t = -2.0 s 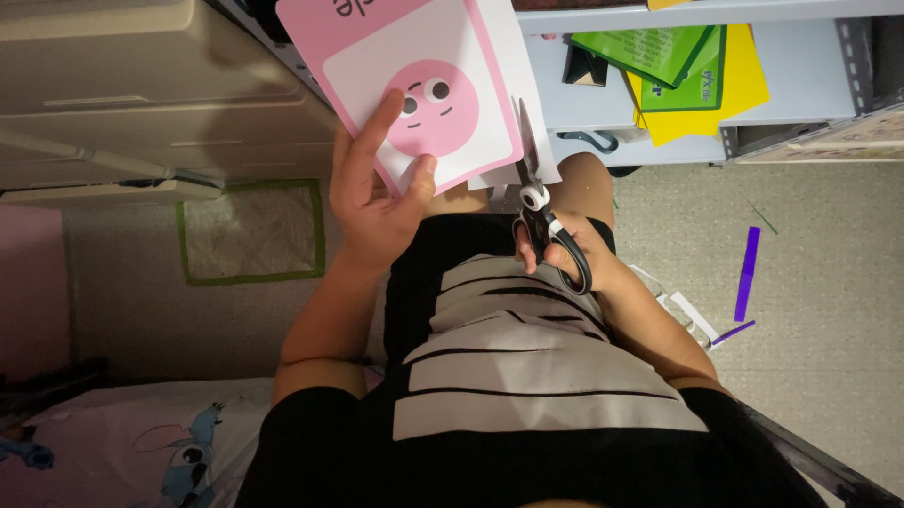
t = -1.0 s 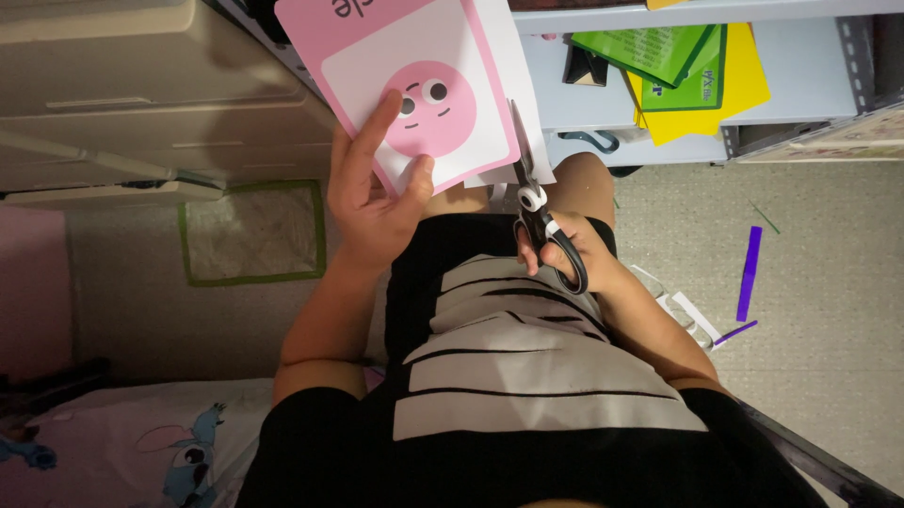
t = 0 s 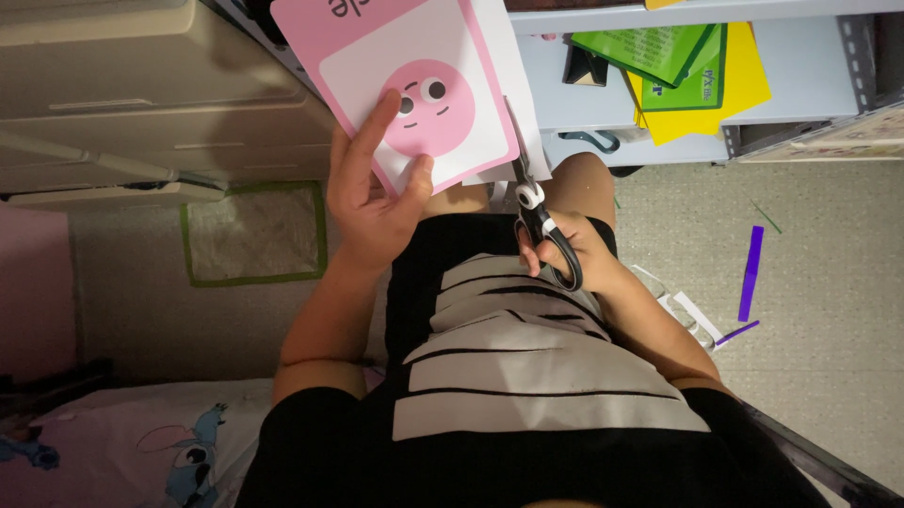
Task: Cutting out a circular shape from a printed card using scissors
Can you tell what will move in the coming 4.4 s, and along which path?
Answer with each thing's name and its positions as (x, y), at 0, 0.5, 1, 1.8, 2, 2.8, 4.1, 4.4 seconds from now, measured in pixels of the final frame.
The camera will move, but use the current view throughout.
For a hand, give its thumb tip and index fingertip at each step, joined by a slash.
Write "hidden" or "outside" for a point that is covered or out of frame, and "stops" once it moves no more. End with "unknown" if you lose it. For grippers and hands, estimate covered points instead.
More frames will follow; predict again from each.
pink circle flashcard: (401, 72) (403, 84) (435, 102) (442, 108) (442, 107) (439, 104) (464, 130) (460, 130)
black and white scissors: (528, 195) (528, 197) (545, 206) (544, 201) (543, 201) (538, 197) (549, 192) (548, 191)
white paper margin strip: (514, 78) (511, 79) (541, 82) (543, 86) (541, 86) (535, 79) (556, 80) (551, 76)
left hand: (420, 154)/(390, 104) (427, 150)/(392, 102) (465, 177)/(429, 120) (467, 185)/(436, 126) (466, 183)/(435, 126) (465, 182)/(434, 125) (481, 203)/(454, 145) (477, 198)/(446, 135)
right hand: (541, 248)/(531, 260) (535, 253)/(527, 258) (534, 261)/(522, 258) (535, 255)/(517, 260) (536, 255)/(517, 258) (533, 251)/(522, 263) (525, 238)/(518, 250) (520, 237)/(517, 254)

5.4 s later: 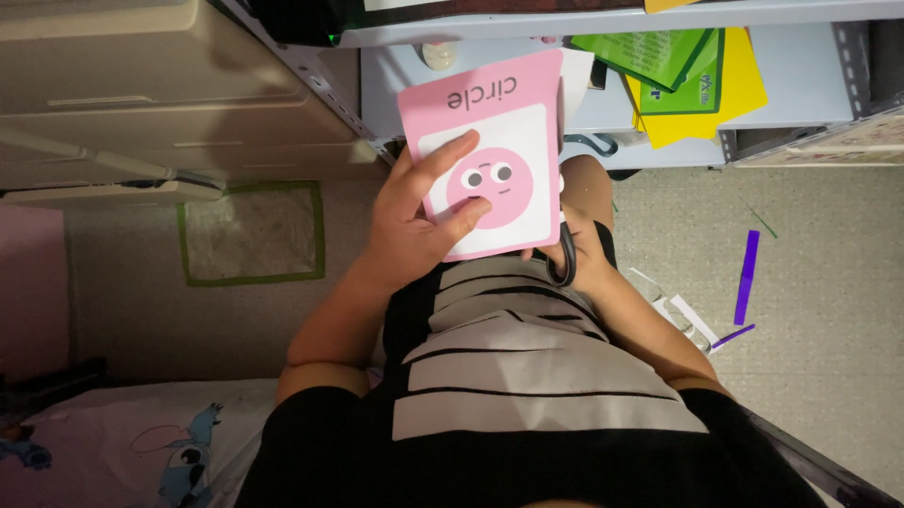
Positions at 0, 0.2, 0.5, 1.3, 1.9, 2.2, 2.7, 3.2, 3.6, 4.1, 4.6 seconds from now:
pink circle flashcard: (484, 152) (485, 154) (484, 153) (492, 167) (496, 175) (503, 186) (505, 193) (501, 198) (494, 197) (482, 192) (468, 185)
black and white scissors: (561, 183) (561, 184) (560, 184) (565, 183) (570, 178) (578, 175) (582, 173) (581, 176) (577, 176) (572, 178) (565, 184)
white paper margin strip: (575, 87) (574, 88) (570, 89) (576, 96) (578, 110) hidden hidden hidden hidden hidden hidden
left hand: (486, 201)/(466, 144) (488, 204)/(469, 147) (487, 205)/(467, 148) (492, 213)/(475, 155) (494, 220)/(477, 158) (493, 229)/(486, 169) (488, 235)/(489, 181) (482, 241)/(484, 180) (478, 238)/(482, 177) (463, 236)/(465, 169) (443, 229)/(442, 158)
right hand: (533, 235)/(527, 241) (539, 236)/(526, 243) (537, 235)/(525, 244) (548, 240)/(527, 224) (552, 235)/(533, 219) (560, 220)/(540, 191) (557, 219)/(539, 185) (550, 228)/(529, 194) (548, 233)/(535, 219) (553, 237)/(550, 240) (552, 241)/(539, 237)

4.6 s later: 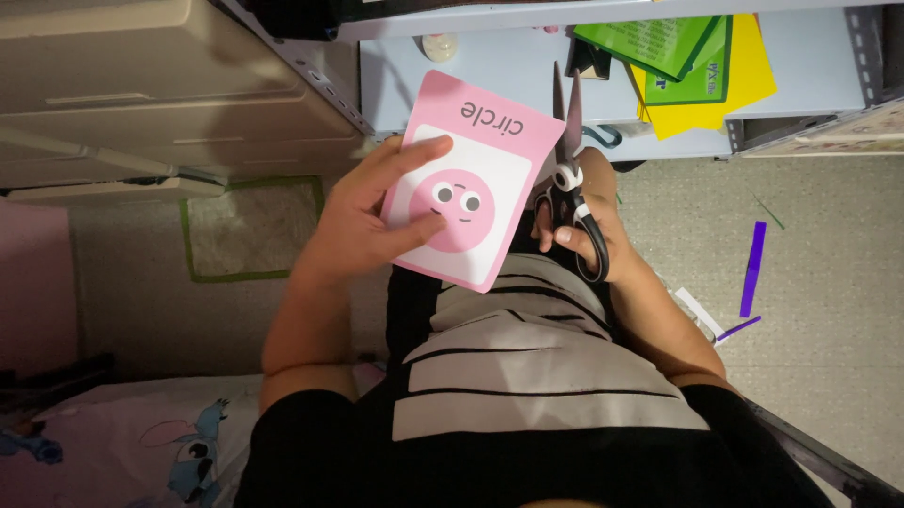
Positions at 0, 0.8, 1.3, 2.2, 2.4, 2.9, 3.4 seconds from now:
pink circle flashcard: (468, 179) (441, 170) (431, 165) (458, 165) (457, 166) (459, 166) (485, 206)
black and white scissors: (568, 176) (556, 188) (550, 192) (566, 190) (564, 191) (563, 190) (651, 143)
left hand: (443, 224)/(441, 152) (407, 208)/(413, 131) (400, 198)/(414, 126) (422, 199)/(440, 129) (422, 199)/(440, 129) (424, 200)/(440, 130) (452, 231)/(482, 172)
right hand: (555, 235)/(541, 231) (543, 239)/(544, 249) (542, 242)/(549, 252) (556, 246)/(545, 237) (555, 248)/(543, 237) (556, 245)/(542, 238) (552, 196)/(567, 173)

